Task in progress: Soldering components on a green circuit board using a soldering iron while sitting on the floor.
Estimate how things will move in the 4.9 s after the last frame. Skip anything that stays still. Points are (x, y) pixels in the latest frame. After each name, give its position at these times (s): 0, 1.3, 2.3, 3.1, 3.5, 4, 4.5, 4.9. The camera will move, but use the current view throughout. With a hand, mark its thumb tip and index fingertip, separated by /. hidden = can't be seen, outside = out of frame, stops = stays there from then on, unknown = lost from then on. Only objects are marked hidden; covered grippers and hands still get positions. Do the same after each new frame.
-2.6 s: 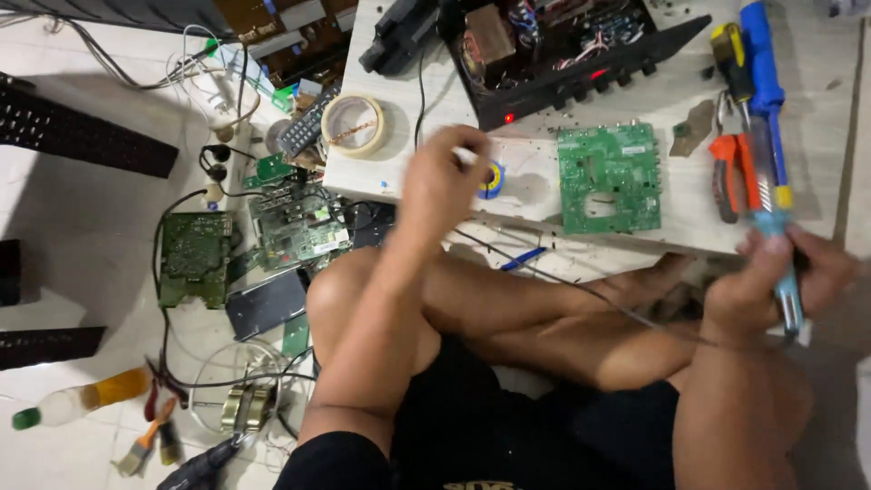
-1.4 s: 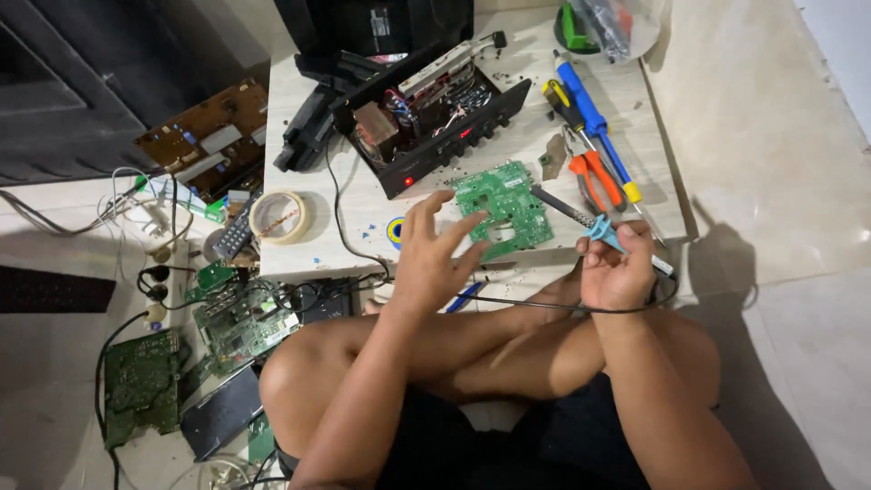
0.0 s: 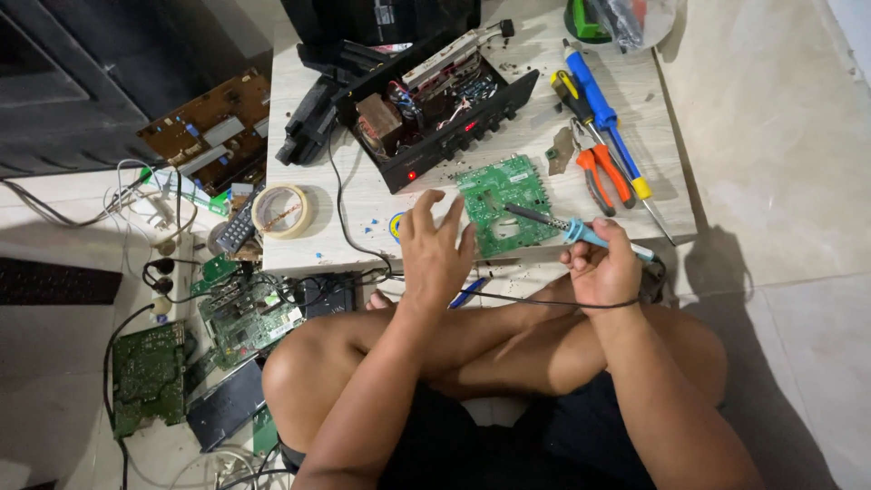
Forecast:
light blue soldering iron: (577, 231) (666, 185) (672, 181) (671, 180) stops
left hand: (471, 222)/(462, 203) (519, 121)/(521, 125) (518, 117)/(524, 124) (513, 118)/(518, 124) (479, 145)/(474, 146) stops
right hand: (598, 223)/(590, 230) (682, 193)/(677, 189) (692, 187)/(687, 185) (689, 186)/(684, 185) (686, 185)/(680, 183) stops

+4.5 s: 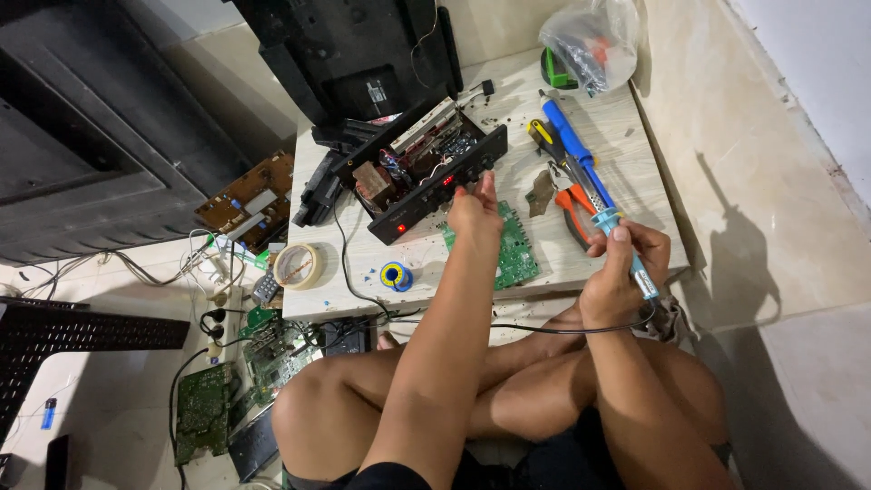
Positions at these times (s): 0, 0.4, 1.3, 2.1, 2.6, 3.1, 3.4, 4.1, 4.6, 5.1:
light blue soldering iron: (607, 220) (607, 221) (606, 220) (536, 234) (349, 232) (349, 221) (363, 220) (366, 228) stops
left hand: (461, 195)/(461, 192) (460, 195)/(462, 191) (461, 196)/(462, 193) (502, 246)/(524, 251) (356, 246)/(373, 243) (352, 236)/(366, 234) (367, 235)/(378, 233) (370, 245)/(382, 241) stops
right hand: (622, 227)/(624, 225) (622, 228)/(624, 226) (621, 228)/(622, 227) (524, 258)/(532, 234) (500, 226)/(504, 217) (487, 170)/(496, 170) (485, 171)/(493, 169) (483, 174)/(491, 176) (485, 177)/(491, 178) (459, 200)/(467, 192)

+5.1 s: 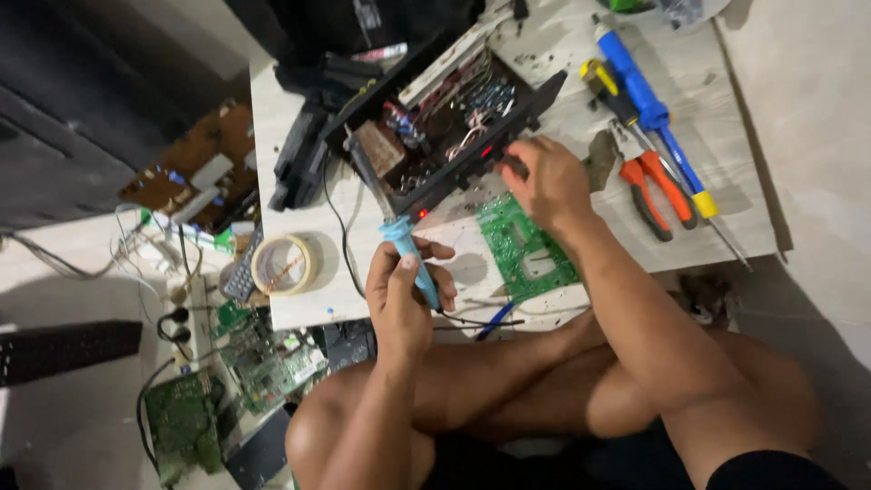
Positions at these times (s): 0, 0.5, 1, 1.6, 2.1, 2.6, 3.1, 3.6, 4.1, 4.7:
right hand: (501, 171)/(510, 159) (501, 165)/(509, 162) (501, 165)/(511, 163) (501, 167)/(510, 165) (503, 170)/(511, 166) (503, 168)/(511, 163) (535, 141)/(540, 140) (511, 152)/(521, 147) (524, 140)/(533, 139) (538, 129)/(540, 131)

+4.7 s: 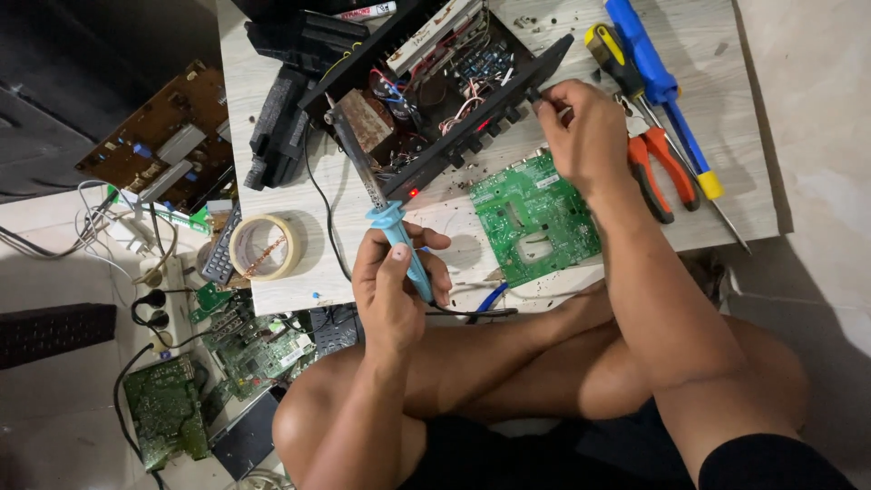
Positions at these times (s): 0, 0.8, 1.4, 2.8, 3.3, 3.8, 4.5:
light blue soldering iron: (386, 218) (386, 218) (386, 219) (392, 220) (393, 220) (394, 220) (564, 300)
left hand: (404, 247)/(417, 240) (401, 247)/(415, 240) (402, 250)/(416, 243) (407, 250)/(420, 243) (408, 250)/(421, 243) (413, 247)/(424, 241) (573, 338)/(537, 316)
right hand: (537, 103)/(539, 105) (537, 101)/(538, 104) (536, 104)/(536, 106) (535, 103)/(539, 103) (535, 104)/(540, 104) (559, 114)/(561, 108) (597, 344)/(589, 331)

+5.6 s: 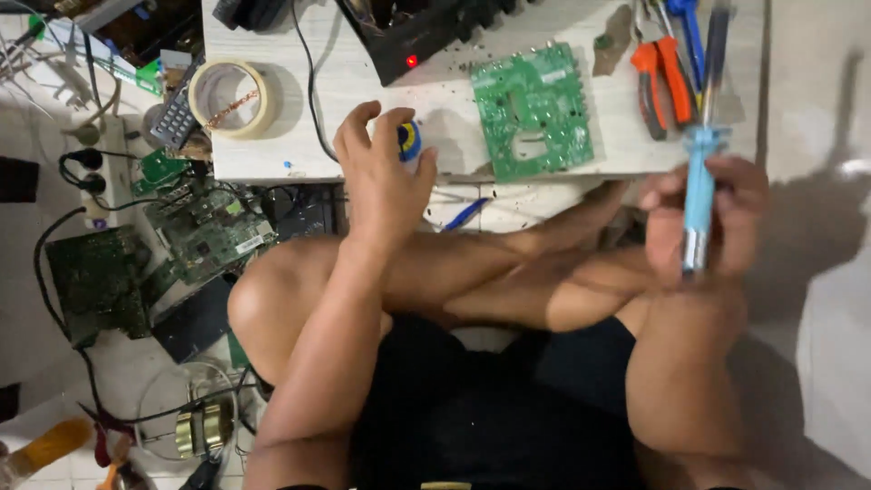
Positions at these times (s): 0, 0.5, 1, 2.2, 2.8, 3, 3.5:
light blue soldering iron: (704, 146) (705, 152) (710, 103) (738, 109) (733, 98) stops
green circuit board with cutouts: (532, 112) (533, 103) (538, 109) (590, 185) (595, 166) stops
left hand: (426, 150)/(406, 114) (494, 139)/(476, 101) (497, 130)/(477, 93) (585, 266)/(584, 249) (575, 260)/(556, 195) (535, 209)/(552, 188) (581, 259)/(564, 207)
right hand: (718, 196)/(715, 167) (702, 212)/(707, 188) (711, 129)/(729, 111) (728, 162)/(757, 116) (678, 169)/(759, 106) stops

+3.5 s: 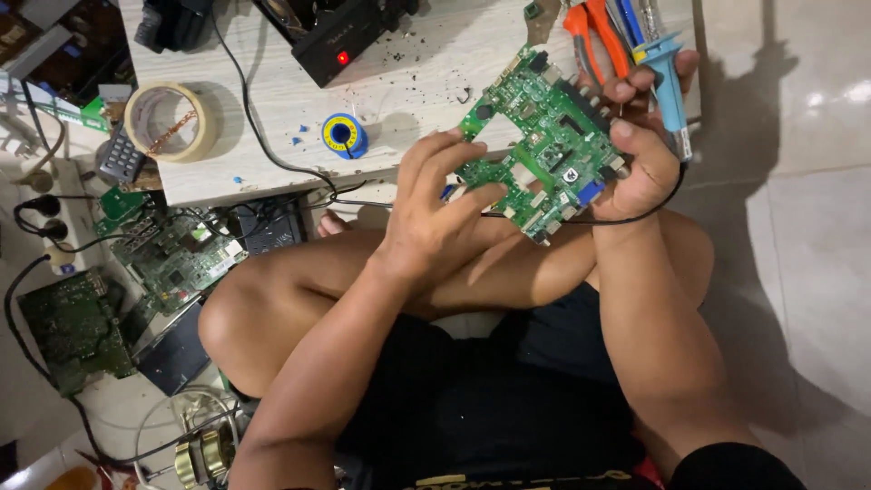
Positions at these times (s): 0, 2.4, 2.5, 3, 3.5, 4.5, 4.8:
light blue soldering iron: (659, 56) hidden hidden (546, 106) (576, 62) (594, 69) (597, 75)
green circuit board with cutouts: (538, 146) hidden hidden (412, 175) (447, 199) (423, 188) (414, 190)
left hand: (521, 237)/(497, 188) (518, 166)/(533, 141) (490, 174)/(505, 146) (343, 177)/(373, 159) (380, 291)/(386, 259) (300, 269)/(317, 255) (271, 274)/(290, 260)
right hand: (620, 129)/(682, 60) (102, 329)/(62, 275) (231, 278)/(213, 216) (469, 165)/(570, 118) (554, 140)/(599, 77) (575, 183)/(636, 85) (557, 187)/(638, 90)

